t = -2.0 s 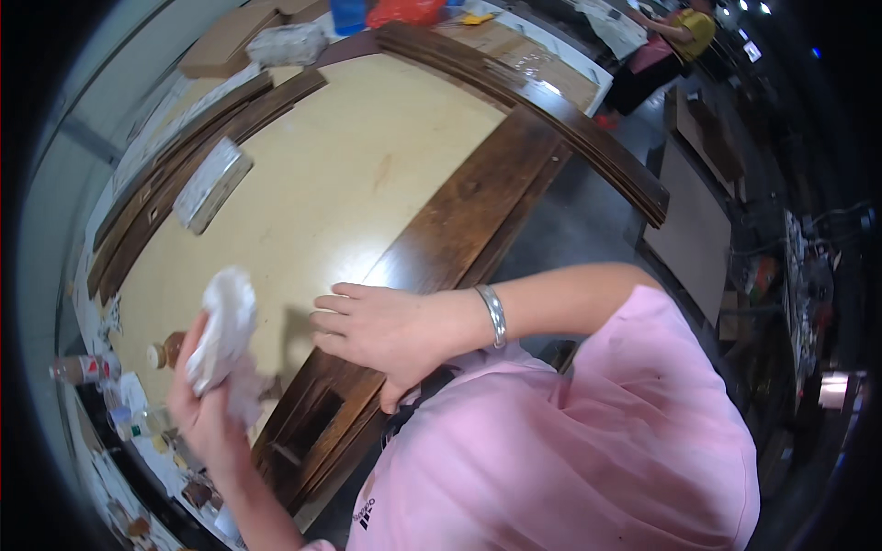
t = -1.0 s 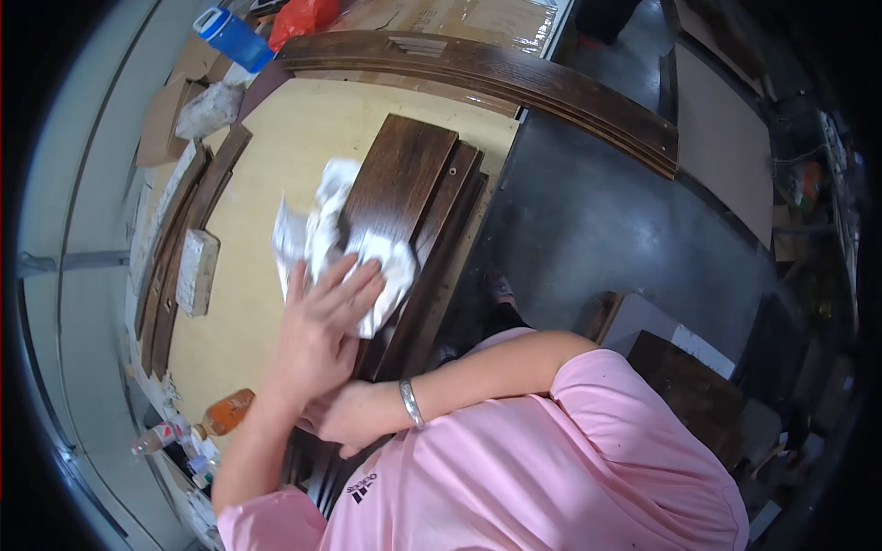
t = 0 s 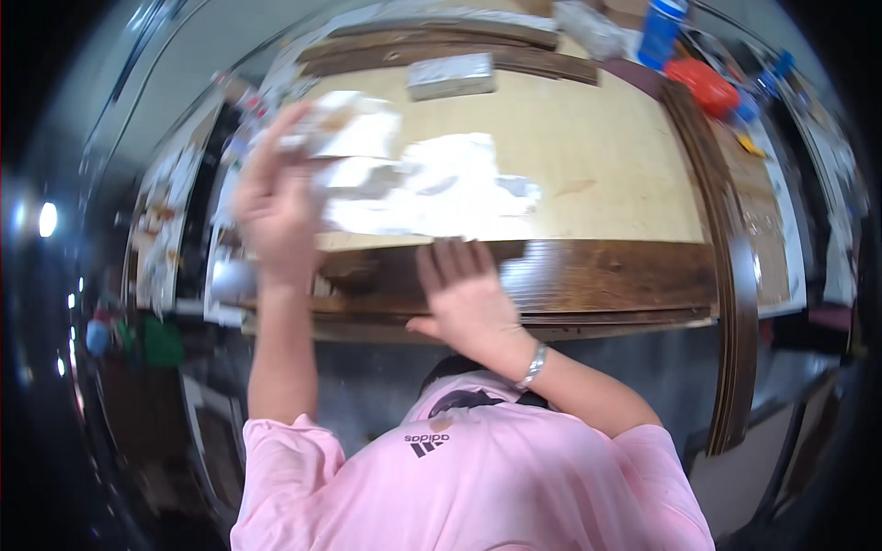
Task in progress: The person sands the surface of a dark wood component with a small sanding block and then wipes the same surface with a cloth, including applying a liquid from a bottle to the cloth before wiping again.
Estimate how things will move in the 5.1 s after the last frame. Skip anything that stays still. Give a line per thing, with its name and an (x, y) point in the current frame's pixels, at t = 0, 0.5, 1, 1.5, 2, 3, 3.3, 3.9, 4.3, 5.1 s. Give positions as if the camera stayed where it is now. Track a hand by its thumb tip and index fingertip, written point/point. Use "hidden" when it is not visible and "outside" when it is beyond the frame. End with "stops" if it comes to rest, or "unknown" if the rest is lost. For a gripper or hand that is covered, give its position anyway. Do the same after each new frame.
white cloth: (393, 172) (259, 264) (240, 299) (210, 303) (285, 242) (400, 253) (397, 254) (393, 255) (321, 316) (271, 334)
dark wood plank with slot: (407, 277) (407, 277) (407, 277) (414, 295) (600, 206) (718, 181) (726, 206) (722, 212) (697, 167) (697, 167)
left hand: (298, 152)/(294, 112) (238, 283)/(234, 270) (227, 305)/(229, 294) (191, 328)/(195, 325) (251, 273)/(261, 260) (376, 253)/(381, 244) (375, 253)/(379, 244) (367, 255)/(372, 247) (276, 309)/(274, 291) (247, 299)/(242, 292)
right hand: (417, 324)/(430, 251) (431, 327)/(424, 265) (448, 332)/(430, 264) (464, 329)/(432, 282) (659, 232)/(678, 208) (745, 218)/(748, 222) (743, 232)/(749, 236) (752, 231)/(752, 232) (724, 183)/(719, 186) (265, 290)/(259, 282)

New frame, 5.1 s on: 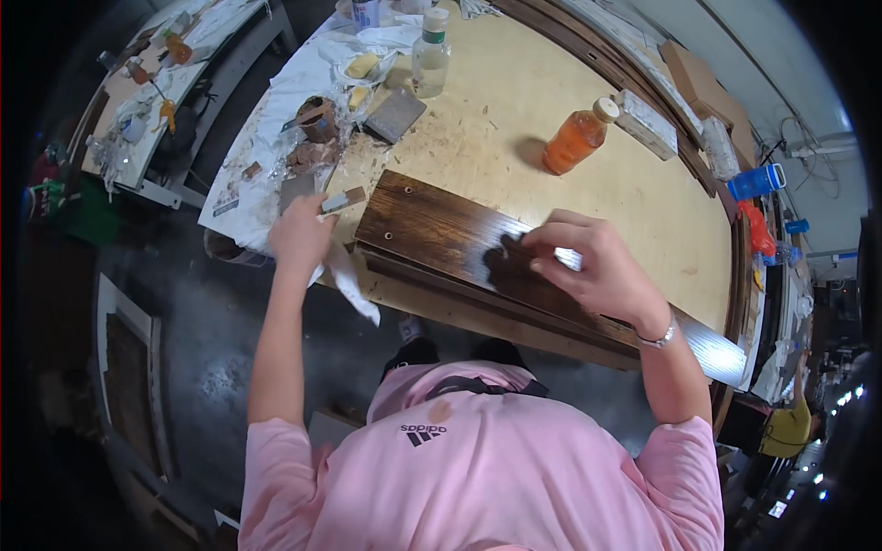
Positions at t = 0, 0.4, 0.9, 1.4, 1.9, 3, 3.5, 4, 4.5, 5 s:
white cloth: (345, 280) (361, 285) (439, 315) (427, 324) (424, 323) (340, 215) stops
small gray sanding block: (342, 201) (384, 209) (470, 153) (379, 192) (433, 159) (376, 120) (350, 116) (335, 116) (337, 120) (352, 116)
thin flat scraper: hidden hidden hidden hidden (310, 109) (301, 114) (292, 120) (300, 120) (306, 121) (319, 121)
left hand: (327, 216)/(318, 201) (371, 248)/(352, 227) (453, 310)/(447, 256) (439, 316)/(446, 269) (433, 314)/(444, 268) (291, 112)/(286, 116) (275, 136)/(277, 136) (294, 138)/(298, 140) (301, 137)/(306, 139) (307, 138)/(311, 141)
right hand: (544, 263)/(535, 245) (421, 265)/(421, 222) (473, 183)/(465, 160) (392, 216)/(377, 202) (434, 175)/(437, 165) (382, 108)/(374, 119) (352, 104)/(345, 116) (337, 105)/(329, 116) (341, 107)/(334, 116) (352, 105)/(344, 113)

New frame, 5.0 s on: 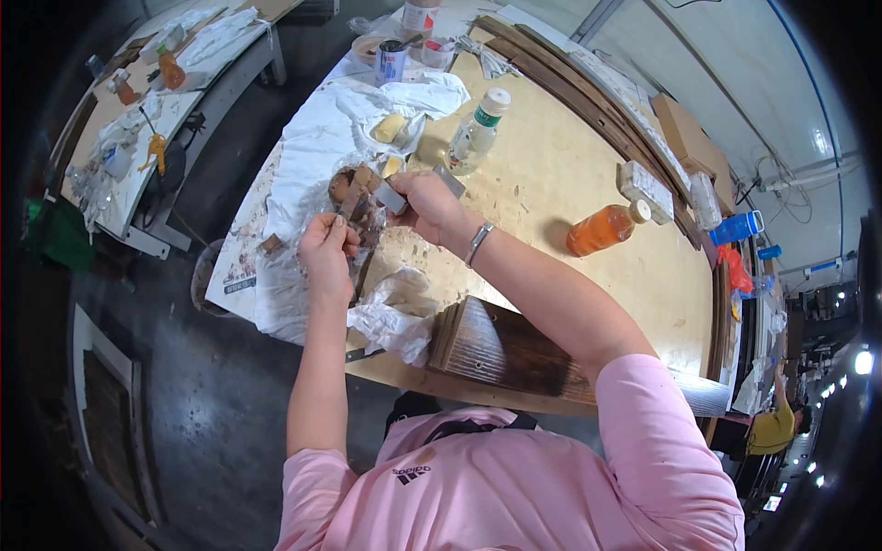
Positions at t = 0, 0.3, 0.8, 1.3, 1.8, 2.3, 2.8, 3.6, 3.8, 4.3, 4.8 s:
white cloth: (394, 317) (394, 317) (394, 317) (393, 314) (289, 399) (476, 341) (488, 342) (405, 299) (455, 288) (394, 330) (342, 333)
small gray sanding block: (389, 197) (395, 198) (426, 203) (474, 311) (446, 341) (560, 294) (557, 285) (544, 282) (560, 282) (535, 292) (556, 304)
left hand: (336, 216)/(341, 220) (347, 216)/(352, 219) (326, 207)/(318, 212) (362, 326)/(359, 302) (244, 428)/(224, 393) (441, 324)/(455, 287) (446, 320)/(447, 285) (395, 298)/(386, 302) (437, 291)/(421, 282) (379, 297)/(383, 283) (330, 303)/(323, 282)
right hand: (388, 184)/(380, 192) (394, 183)/(386, 194) (436, 179)/(429, 195) (490, 315)/(475, 296) (473, 331)/(458, 326) (570, 298)/(566, 295) (562, 295)/(556, 289) (555, 296)/(548, 291) (567, 291)/(558, 289) (528, 299)/(538, 300) (540, 313)/(551, 318)

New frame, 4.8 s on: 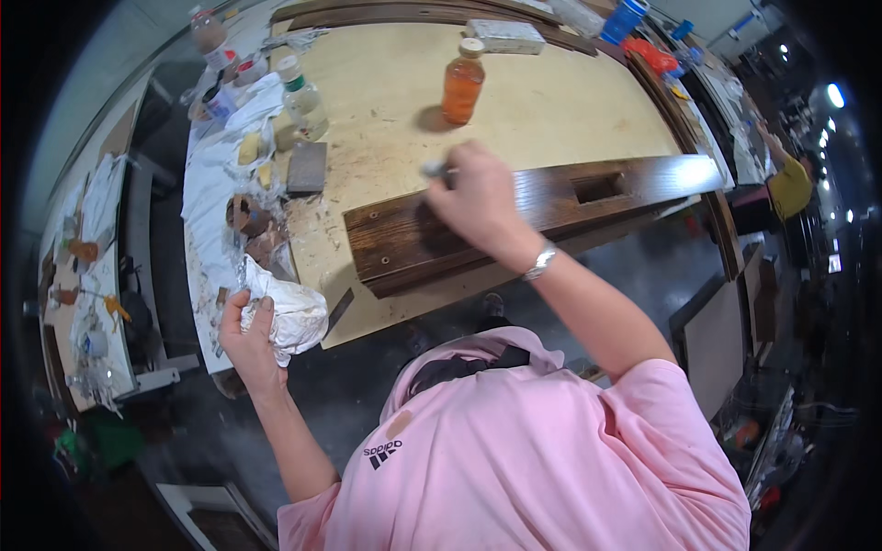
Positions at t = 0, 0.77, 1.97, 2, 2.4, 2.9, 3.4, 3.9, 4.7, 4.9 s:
white cloth: (285, 311) (336, 208) (503, 170) (501, 168) (497, 169) (264, 232) (384, 229) (496, 172) (415, 170) (416, 171)
dark wood plank with slot: (551, 196) (551, 196) (551, 196) (551, 196) (551, 196) (551, 196) (582, 198) (588, 187) (545, 187) (545, 187)
small gray sanding block: (437, 169) (503, 158) (525, 142) (526, 142) (521, 140) (467, 158) (571, 151) (675, 152) (692, 143) (697, 140)
left hand: (268, 297)/(257, 286) (339, 192)/(338, 181) (486, 150)/(479, 144) (488, 164)/(479, 157) (486, 169)/(468, 168) (264, 222)/(255, 237) (365, 202)/(358, 219) (477, 143)/(473, 158) (401, 146)/(391, 167) (399, 147)/(390, 170)
right hand: (429, 186)/(442, 183) (509, 165)/(515, 164) (533, 149)/(528, 153) (535, 149)/(529, 153) (531, 150)/(526, 153) (468, 163)/(479, 164) (565, 157)/(574, 158) (673, 155)/(677, 155) (691, 145)/(693, 146) (701, 145)/(701, 147)

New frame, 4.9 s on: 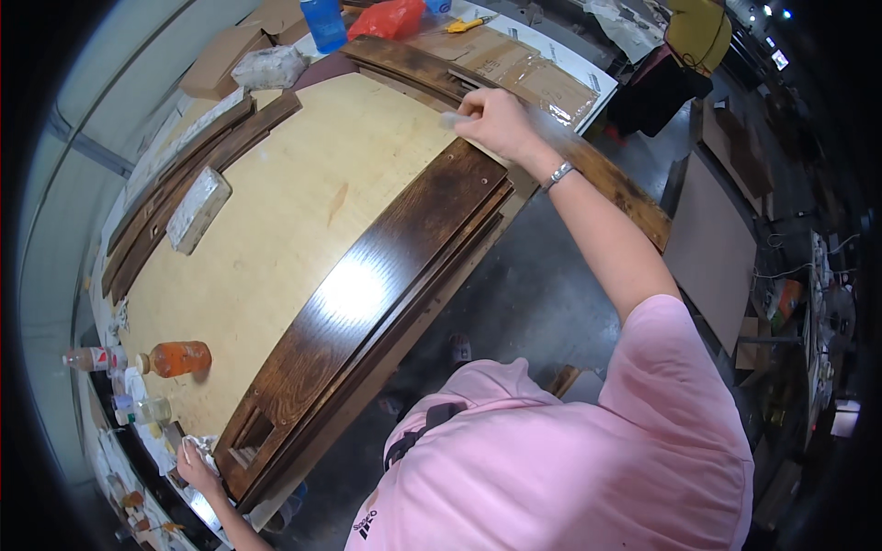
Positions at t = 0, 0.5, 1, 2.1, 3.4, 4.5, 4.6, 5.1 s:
white cloth: (201, 449) (200, 450) (198, 454) (198, 468) (211, 500) (276, 439) (357, 377) (286, 389)
dark wood plank with slot: (324, 328) (328, 327) (321, 322) (246, 455) (219, 495) (253, 440) (262, 438) (280, 426)
small gray sanding block: (453, 120) (508, 156) (505, 187) (266, 470) (170, 481) hidden hidden hidden
left hand: (185, 440)/(195, 451) (183, 439)/(193, 446) (181, 440)/(190, 447) (198, 464)/(195, 457) (191, 502)/(177, 494) (197, 470)/(201, 468) stops
right hand: (462, 125)/(472, 120) (516, 168)/(512, 158) (507, 196)/(511, 185) (281, 472)/(274, 474) (219, 502)/(199, 482) (285, 439)/(281, 436) (341, 377)/(349, 366) (285, 393)/(284, 377)

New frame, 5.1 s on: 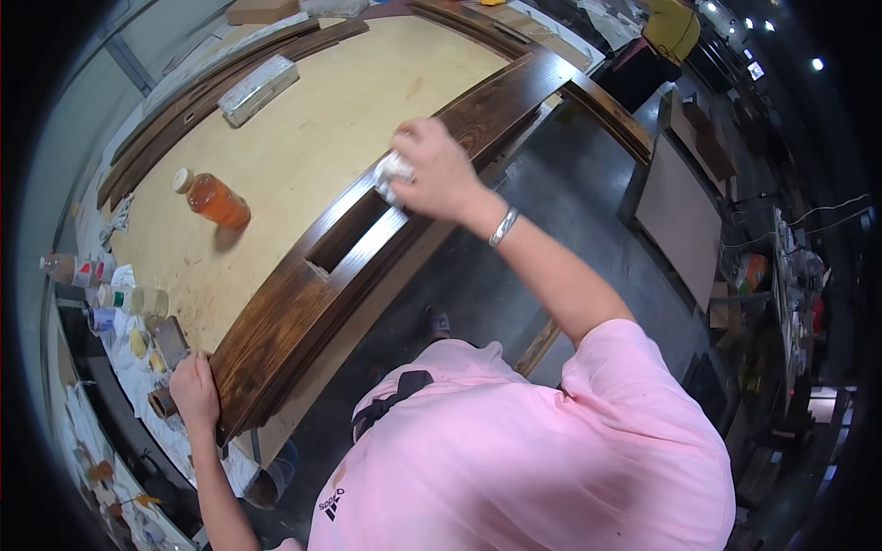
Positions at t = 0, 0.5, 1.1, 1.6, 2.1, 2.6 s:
white cloth: (393, 176) (378, 225) (401, 210) (534, 97) (550, 65) (472, 91)
dark wood plank with slot: (369, 227) (360, 215) (386, 187) (434, 150) (440, 141) (428, 150)
left hand: (198, 356)/(203, 363) (193, 361)/(200, 367) (214, 319)/(206, 295) (312, 244)/(296, 244) (309, 251)/(289, 253) (311, 254)/(290, 255)
right hand: (389, 181)/(395, 163) (412, 191)/(417, 181) (398, 215)/(397, 205) (526, 104)/(530, 98) (546, 69)/(547, 63) (490, 86)/(481, 84)

